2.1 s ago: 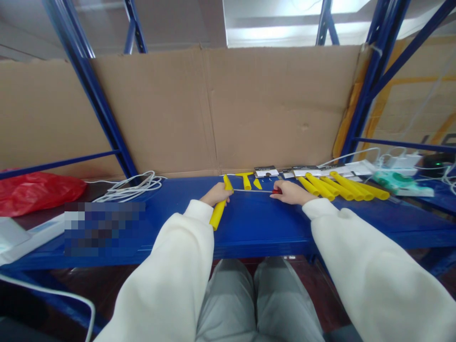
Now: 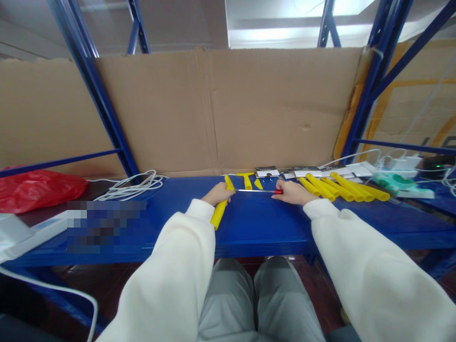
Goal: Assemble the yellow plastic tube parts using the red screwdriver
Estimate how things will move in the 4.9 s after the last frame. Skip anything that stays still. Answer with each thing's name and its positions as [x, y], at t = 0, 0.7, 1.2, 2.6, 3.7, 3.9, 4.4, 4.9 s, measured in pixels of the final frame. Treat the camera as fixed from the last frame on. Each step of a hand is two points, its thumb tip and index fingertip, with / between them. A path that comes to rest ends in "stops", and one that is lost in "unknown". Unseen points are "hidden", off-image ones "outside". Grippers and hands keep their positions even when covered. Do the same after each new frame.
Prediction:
right hand: [272, 195]/[276, 191] [271, 192]/[275, 193] [273, 195]/[276, 191] [272, 194]/[275, 194] [265, 195]/[265, 192] [256, 196]/[254, 192] [236, 192]/[236, 192] [236, 190]/[235, 191]

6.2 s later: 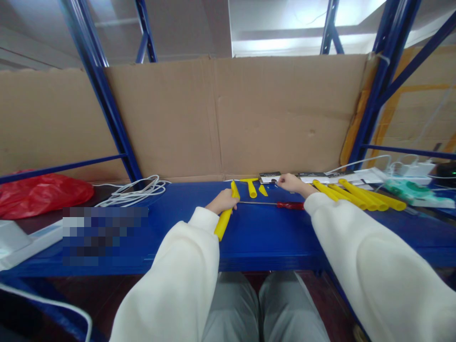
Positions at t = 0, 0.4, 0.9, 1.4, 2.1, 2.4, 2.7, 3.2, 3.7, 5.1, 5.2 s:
yellow T-shaped plastic tube handle: [227, 212] [228, 213] [228, 212] [228, 211] [228, 212] [227, 212] [232, 204] [269, 198] [236, 187] [232, 200] [233, 200]
left hand: [235, 201]/[236, 206] [235, 202]/[237, 208] [235, 202]/[237, 208] [236, 202]/[237, 205] [236, 202]/[238, 206] [236, 201]/[237, 205] [241, 191]/[243, 191] [275, 187]/[276, 185] [247, 179]/[250, 177] [236, 200]/[239, 194] [236, 202]/[239, 192]
right hand: [279, 184]/[277, 188] [284, 188]/[282, 191] [287, 186]/[279, 187] [287, 191]/[277, 189] [288, 191]/[275, 190] [288, 188]/[279, 188] [292, 186]/[283, 185] [289, 187]/[280, 186] [283, 196]/[271, 195] unknown

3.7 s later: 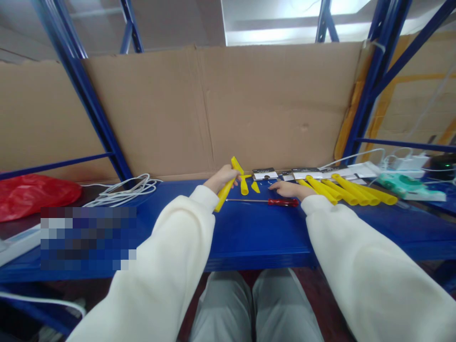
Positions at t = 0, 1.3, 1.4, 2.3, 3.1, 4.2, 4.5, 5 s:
yellow T-shaped plastic tube handle: [228, 184] [224, 197] [225, 198] [223, 194] [217, 192] stops
red-handled screwdriver: [264, 201] [264, 201] [264, 201] [267, 200] [266, 198] [263, 190] stops
left hand: [239, 175]/[242, 174] [228, 197]/[232, 191] [229, 199]/[232, 189] [228, 194]/[236, 187] [222, 192]/[226, 185] [222, 189]/[221, 181] stops

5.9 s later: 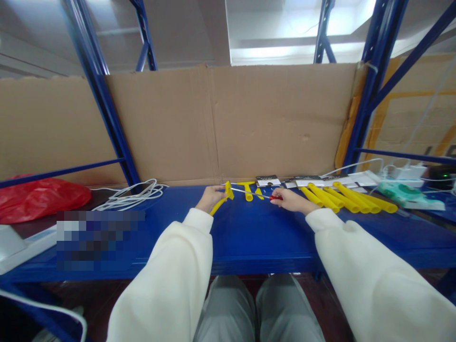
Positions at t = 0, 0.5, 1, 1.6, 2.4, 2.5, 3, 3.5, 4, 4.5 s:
left hand: [229, 196]/[229, 186] [229, 196]/[228, 187] [232, 207]/[228, 185] [229, 200]/[229, 186] stops

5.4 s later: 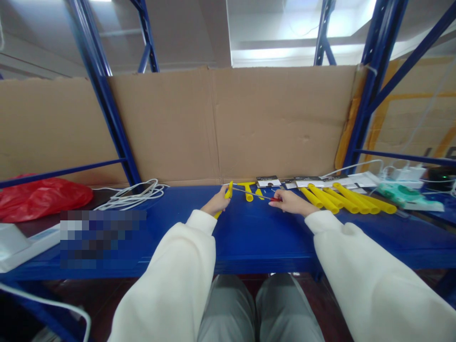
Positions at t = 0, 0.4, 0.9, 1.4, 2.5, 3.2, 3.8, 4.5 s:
yellow T-shaped plastic tube handle: [224, 200] [225, 200] [225, 200] [225, 200] [225, 200] [225, 200] [226, 200] [234, 199]
left hand: [229, 200]/[229, 187] [232, 199]/[229, 187] [230, 201]/[230, 187] [229, 201]/[230, 186] [229, 201]/[231, 187] [230, 201]/[231, 188] [229, 202]/[231, 188] [238, 201]/[246, 187]
right hand: [268, 202]/[274, 203] [268, 200]/[275, 207] [267, 201]/[274, 207] [268, 200]/[275, 208] [269, 203]/[275, 204] [272, 202]/[276, 201] [271, 205]/[273, 208] [253, 194]/[250, 193]

